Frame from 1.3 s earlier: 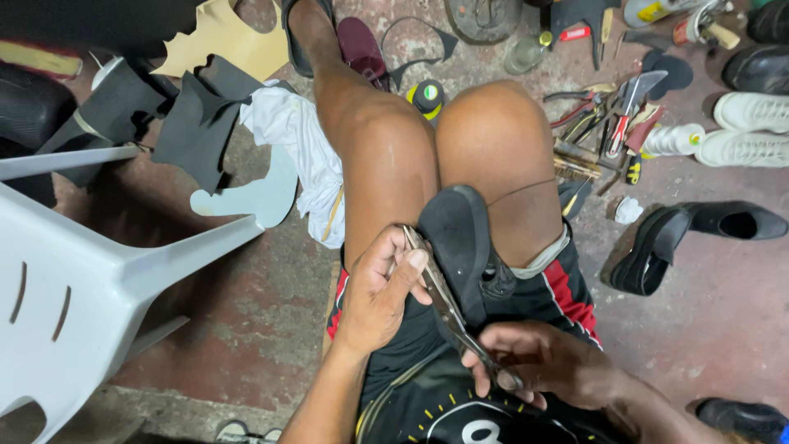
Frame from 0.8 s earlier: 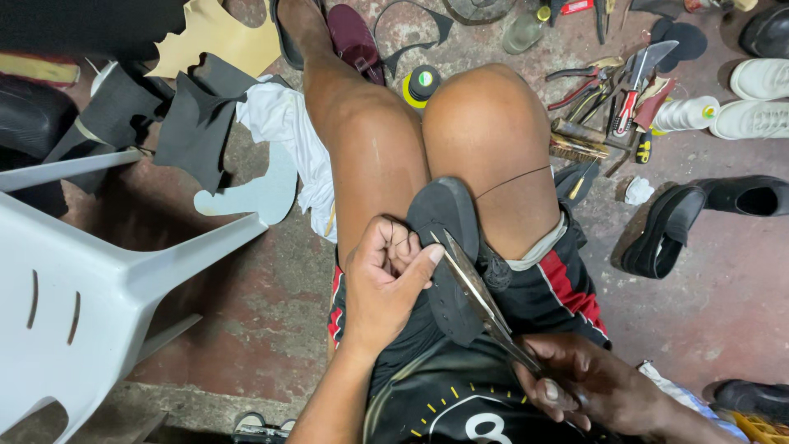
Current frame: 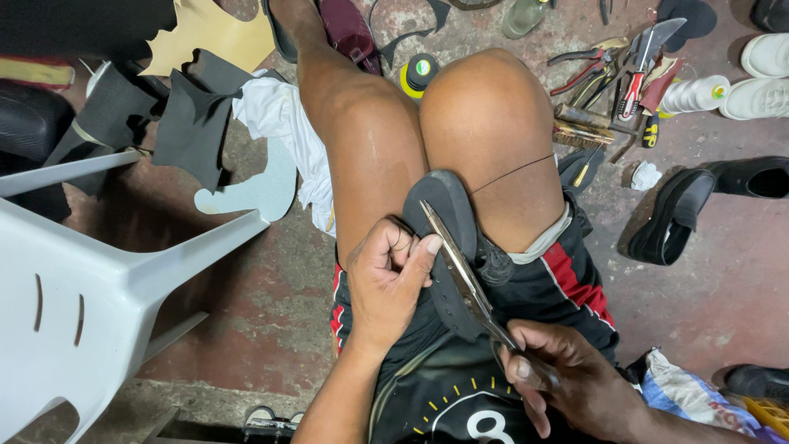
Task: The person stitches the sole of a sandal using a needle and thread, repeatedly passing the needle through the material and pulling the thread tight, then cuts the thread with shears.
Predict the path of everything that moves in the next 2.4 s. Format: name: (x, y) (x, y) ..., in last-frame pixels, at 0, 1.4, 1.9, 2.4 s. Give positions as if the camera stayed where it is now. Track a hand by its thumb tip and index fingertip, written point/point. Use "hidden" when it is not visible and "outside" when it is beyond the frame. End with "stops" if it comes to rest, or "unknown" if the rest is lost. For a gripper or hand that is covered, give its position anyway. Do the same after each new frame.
black sandal: (451, 253) (466, 259) (461, 282) (452, 273)
large metal shears: (481, 308) (574, 178) (474, 177) (494, 151)
left hand: (434, 238)/(403, 264) (477, 247)/(423, 168) (427, 257)/(434, 183) (419, 234)/(423, 171)
right hand: (510, 357)/(517, 378) (559, 261)/(533, 223) (497, 231)/(494, 210) (500, 235)/(502, 233)

